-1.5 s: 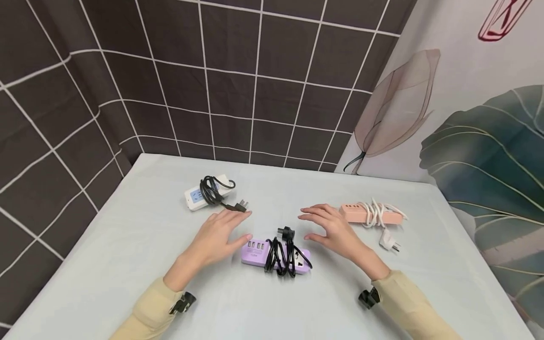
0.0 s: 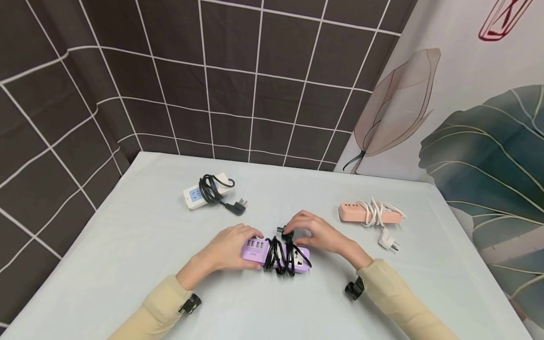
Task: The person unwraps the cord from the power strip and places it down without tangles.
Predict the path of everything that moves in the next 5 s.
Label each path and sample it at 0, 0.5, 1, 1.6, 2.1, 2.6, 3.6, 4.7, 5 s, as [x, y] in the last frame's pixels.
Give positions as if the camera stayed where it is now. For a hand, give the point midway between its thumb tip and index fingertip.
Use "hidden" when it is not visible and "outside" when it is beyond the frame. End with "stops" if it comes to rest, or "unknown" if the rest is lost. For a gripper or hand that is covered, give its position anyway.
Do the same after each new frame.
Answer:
right hand: [292, 240] [292, 242] [292, 242] [291, 240] [292, 240] [293, 238] [298, 239] [307, 244] [308, 246]

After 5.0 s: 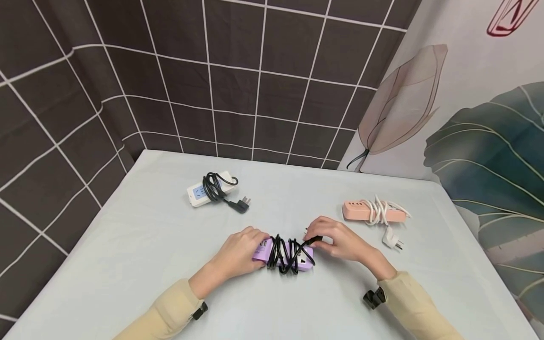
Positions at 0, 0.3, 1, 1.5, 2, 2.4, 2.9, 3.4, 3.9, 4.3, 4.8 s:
purple power strip with black cord: [282, 254] [282, 255] [280, 250] [278, 246] [276, 240] [275, 236] [273, 233] stops
left hand: [270, 251] [270, 251] [268, 248] [266, 245] [264, 240] [263, 237] [261, 235] stops
right hand: [312, 244] [313, 247] [316, 249] [316, 248] [319, 249] [320, 253] [322, 253] [324, 251] [327, 247] stops

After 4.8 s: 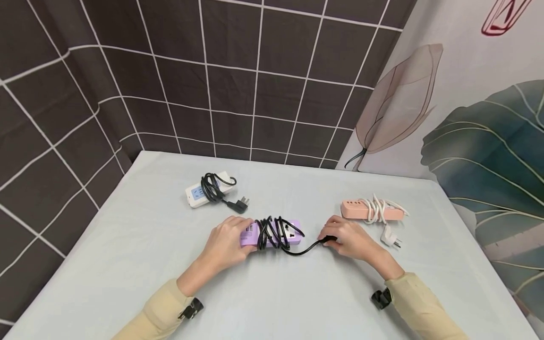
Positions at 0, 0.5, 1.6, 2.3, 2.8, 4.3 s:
purple power strip with black cord: [269, 232] [269, 232] [271, 232] [270, 235] [269, 238] [258, 232]
left hand: [257, 235] [257, 236] [259, 234] [257, 237] [257, 239] [245, 235]
right hand: [326, 243] [324, 247] [301, 258] [306, 249] [309, 239] [330, 242]

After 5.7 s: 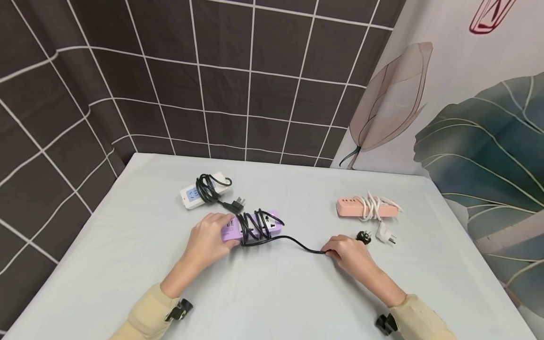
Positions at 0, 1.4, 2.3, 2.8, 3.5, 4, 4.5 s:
purple power strip with black cord: [251, 226] [254, 228] [254, 226] [253, 225] [254, 225] [256, 228] [260, 233]
left hand: [238, 230] [243, 230] [243, 229] [241, 229] [241, 229] [245, 232] [248, 236]
right hand: [329, 253] [285, 242] [286, 245] [291, 245] [298, 233] [301, 226] [302, 218]

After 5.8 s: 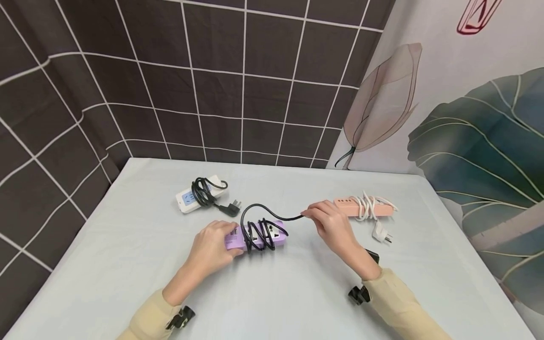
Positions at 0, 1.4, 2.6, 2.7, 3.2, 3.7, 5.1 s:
purple power strip with black cord: [255, 236] [247, 227] [241, 221] [240, 221] [242, 222] [243, 223] [251, 225]
left hand: [242, 239] [235, 231] [227, 226] [227, 225] [230, 227] [231, 229] [237, 229]
right hand: [310, 214] [327, 234] [323, 258] [322, 258] [322, 248] [309, 248] [279, 238]

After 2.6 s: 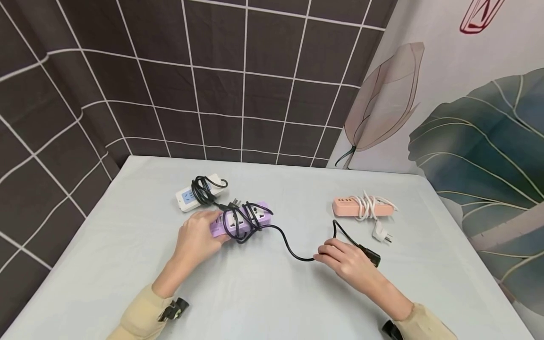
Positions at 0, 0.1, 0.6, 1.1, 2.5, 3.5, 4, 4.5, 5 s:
purple power strip with black cord: [241, 220] [240, 220] [242, 221] [243, 222] [251, 225] [251, 226] [255, 231] [260, 235] [259, 235]
left hand: [227, 225] [227, 225] [230, 226] [231, 228] [237, 228] [238, 230] [242, 235] [246, 240] [246, 240]
right hand: [323, 258] [322, 258] [322, 248] [309, 248] [279, 238] [293, 229] [294, 221] [293, 212] [294, 206]

